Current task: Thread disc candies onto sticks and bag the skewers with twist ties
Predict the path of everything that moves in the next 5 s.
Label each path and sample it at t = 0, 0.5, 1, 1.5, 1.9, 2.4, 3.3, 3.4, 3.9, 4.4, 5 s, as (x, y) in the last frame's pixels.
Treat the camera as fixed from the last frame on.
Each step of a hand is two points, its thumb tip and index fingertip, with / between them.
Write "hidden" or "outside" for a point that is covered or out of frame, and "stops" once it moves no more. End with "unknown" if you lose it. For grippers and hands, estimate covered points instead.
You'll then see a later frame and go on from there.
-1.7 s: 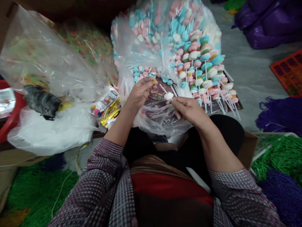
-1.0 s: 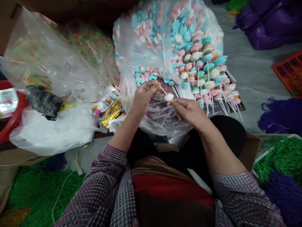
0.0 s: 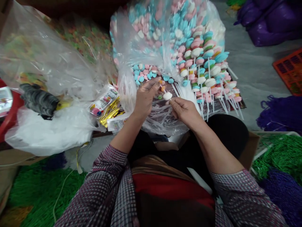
candy skewer on white stick: (168, 96) (168, 96) (168, 96) (181, 86) (180, 85) (180, 85) (181, 83) (176, 85) (177, 86) (168, 96) (170, 96)
orange gummy candy: (162, 83) (163, 86) (166, 92) (179, 80) (179, 80) (178, 80) (179, 77) (174, 80) (174, 80) (164, 92) (166, 93)
pink disc candy: hidden hidden hidden hidden hidden hidden (177, 94) (172, 95) (162, 88) (156, 82) (163, 88)
blue disc candy: hidden hidden hidden hidden hidden hidden (169, 92) (168, 92) hidden hidden (160, 85)
left hand: (160, 79)/(160, 77) (161, 83)/(159, 84) (163, 82)/(170, 85) (160, 79)/(160, 78) (150, 77)/(150, 74) (149, 86)/(151, 83) (169, 90)/(167, 89) (170, 90)/(168, 90) (162, 84)/(162, 86) (155, 83)/(156, 80) (160, 87)/(160, 83)
right hand: (167, 99)/(165, 106) (168, 101)/(165, 106) (166, 101)/(168, 106) (179, 89)/(178, 97) (181, 89)/(178, 97) (179, 89)/(178, 96) (177, 89)/(176, 95) (174, 91)/(174, 96) (177, 90)/(174, 97) (169, 99)/(168, 106) (172, 100)/(171, 107)

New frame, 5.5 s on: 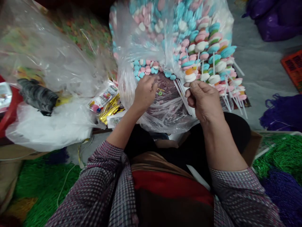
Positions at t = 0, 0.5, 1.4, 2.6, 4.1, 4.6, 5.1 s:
candy skewer on white stick: (190, 76) (194, 76) (174, 88) (195, 76) (183, 76) (183, 77) (168, 92)
orange gummy candy: (190, 72) (193, 72) (172, 86) (195, 73) (182, 75) (183, 74) (167, 91)
pink disc candy: (189, 67) (192, 68) (171, 83) (195, 69) (181, 70) (182, 70) (165, 88)
blue disc candy: (188, 64) (192, 64) (169, 80) (195, 64) (181, 67) (182, 66) (163, 85)
green gummy ring: (160, 93) (161, 89) (161, 71) (196, 60) (181, 62) (182, 62) (161, 83)
blue disc candy: hidden hidden hidden hidden (177, 90) (173, 92) (157, 76)
blue disc candy: hidden hidden hidden hidden (172, 90) (170, 88) (154, 74)
left hand: (161, 83)/(161, 82) (161, 86)/(160, 88) (160, 68)/(158, 71) (164, 76)/(166, 78) (172, 82)/(173, 88) (176, 89)/(175, 87) (151, 73)/(153, 66)
right hand: (188, 78)/(184, 90) (194, 78)/(188, 89) (176, 91)/(175, 99) (194, 78)/(190, 88) (177, 87)/(180, 91) (176, 85)/(181, 91) (171, 99)/(172, 106)

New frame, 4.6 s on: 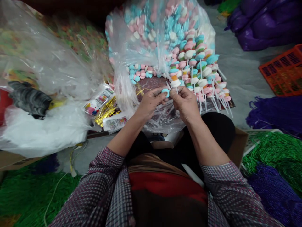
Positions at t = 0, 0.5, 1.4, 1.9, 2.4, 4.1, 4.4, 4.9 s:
candy skewer on white stick: (175, 80) (162, 94) (164, 93) (164, 94) (156, 93) (166, 103) (170, 101) (154, 102)
orange gummy candy: (175, 78) (161, 94) (163, 92) (163, 93) (157, 93) hidden hidden (154, 102)
pink disc candy: (174, 74) (159, 90) (160, 90) (161, 91) (155, 91) hidden hidden hidden
blue disc candy: (174, 71) (157, 88) (159, 88) (160, 88) (153, 89) hidden hidden (151, 99)
green gummy ring: (173, 67) (156, 85) (157, 86) (154, 86) (151, 87) hidden hidden hidden
blue disc candy: (167, 94) (151, 79) (153, 80) (156, 81) (148, 85) (160, 98) (163, 89) (149, 95)
blue disc candy: (164, 91) (149, 77) (151, 78) (154, 79) (146, 84) (163, 92) (165, 84) (147, 93)
left hand: (169, 91)/(168, 90) (146, 76)/(148, 70) (148, 77)/(152, 73) (154, 82)/(156, 74) (143, 75)/(148, 71) (145, 92)/(152, 88) (117, 100)/(125, 100) (118, 84)/(142, 74)
right hand: (169, 88)/(173, 94) (165, 100)/(166, 107) (167, 98)/(166, 105) (167, 99)/(165, 106) (161, 99)/(161, 102) (160, 97)/(159, 98) (162, 88)/(160, 84) (152, 86)/(149, 61)

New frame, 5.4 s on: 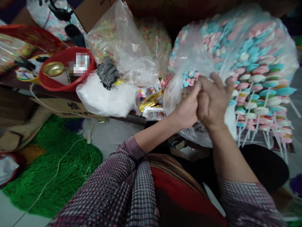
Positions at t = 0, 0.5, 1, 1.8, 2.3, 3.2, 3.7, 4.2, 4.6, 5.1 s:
small clear printed wrapper bag: hidden hidden hidden hidden hidden hidden hidden hidden (166, 108) (173, 105)
left hand: (196, 83)/(223, 78) (162, 106)/(162, 106) (165, 116)/(169, 108) (166, 105)/(166, 107) (164, 106)/(164, 109) (162, 106)/(166, 102) (164, 107)/(164, 108) (165, 107)/(165, 108) (165, 107)/(165, 107) (162, 104)/(162, 87)
right hand: (212, 84)/(201, 78) (175, 114)/(170, 108) (186, 109)/(179, 103) (195, 106)/(190, 100) (189, 107)/(186, 101) (170, 105)/(168, 106) (186, 106)/(183, 103) (170, 101)/(171, 99) (176, 96)/(174, 99) (177, 99)/(174, 90)

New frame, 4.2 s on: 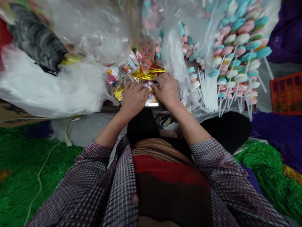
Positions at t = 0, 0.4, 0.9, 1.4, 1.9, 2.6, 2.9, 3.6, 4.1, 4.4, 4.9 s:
candy skewer on white stick: (194, 81) (194, 81) (194, 81) (194, 81) (194, 81) (194, 81) (194, 81) (192, 79) (208, 81) (245, 92) (204, 81)
orange gummy candy: (194, 81) hidden hidden hidden hidden hidden hidden (190, 81) (206, 84) (236, 96) (200, 84)
pink disc candy: hidden hidden hidden hidden hidden hidden hidden hidden (208, 80) (244, 92) (206, 80)
blue disc candy: (193, 76) hidden hidden hidden hidden hidden hidden (189, 76) (201, 78) (237, 88) (199, 75)
blue disc candy: (192, 71) hidden hidden hidden hidden hidden hidden (188, 71) (196, 71) (236, 79) (196, 62)
blue disc candy: (192, 69) hidden hidden hidden hidden hidden hidden (188, 69) (194, 68) (234, 75) (196, 56)
small clear printed wrapper bag: hidden (148, 93) (155, 88) (172, 101) (189, 120) (183, 123) (192, 120) (179, 92) (179, 91) (187, 92) (194, 105)
left hand: (147, 92)/(147, 93) (146, 91)/(147, 92) (143, 88)/(138, 65) (167, 111)/(164, 111) (179, 115)/(165, 125) (187, 121)/(169, 126) (190, 118)/(178, 123) (176, 91)/(168, 93) (172, 90)/(168, 90) (177, 92)/(175, 92) (181, 100)/(184, 101)
right hand: (151, 83)/(151, 80) (157, 75)/(155, 80) (159, 79)/(155, 68) (173, 105)/(169, 96) (212, 117)/(186, 115) (186, 122)/(181, 117) (210, 112)/(205, 126) (199, 91)/(196, 93) (219, 94)/(214, 95) (245, 106)/(237, 107) (209, 100)/(204, 99)

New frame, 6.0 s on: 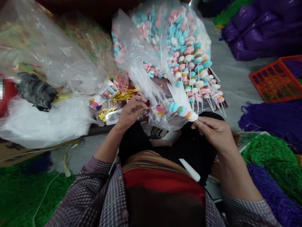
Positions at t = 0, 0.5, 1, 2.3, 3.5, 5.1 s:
candy skewer on white stick: (186, 113) (182, 117) (200, 97) (192, 90) (167, 111) hidden
orange gummy candy: (188, 115) (184, 118) (200, 101) (192, 95) (171, 112) hidden
pink disc candy: (185, 113) (181, 117) hidden hidden (168, 111) hidden
blue disc candy: (182, 112) (177, 115) (199, 95) (191, 87) (164, 110) hidden
green gummy ring: (178, 110) (174, 113) hidden hidden (161, 110) hidden
blue disc candy: (175, 108) (170, 112) (199, 85) (191, 75) (156, 109) hidden
blue disc candy: (171, 107) (167, 111) (198, 81) (188, 71) (152, 109) hidden
small clear printed wrapper bag: (155, 110) (156, 110) (158, 110) (161, 105) (157, 115) (150, 103)
left hand: (146, 108)/(147, 109) (148, 108)/(149, 108) (149, 108)/(149, 109) (146, 105)/(149, 107) (150, 110)/(148, 115) (138, 103)/(137, 110)
right hand: (191, 122)/(190, 122) (193, 125)/(188, 123) (193, 114)/(189, 114) (182, 107)/(178, 108) (170, 117)/(169, 119) unknown

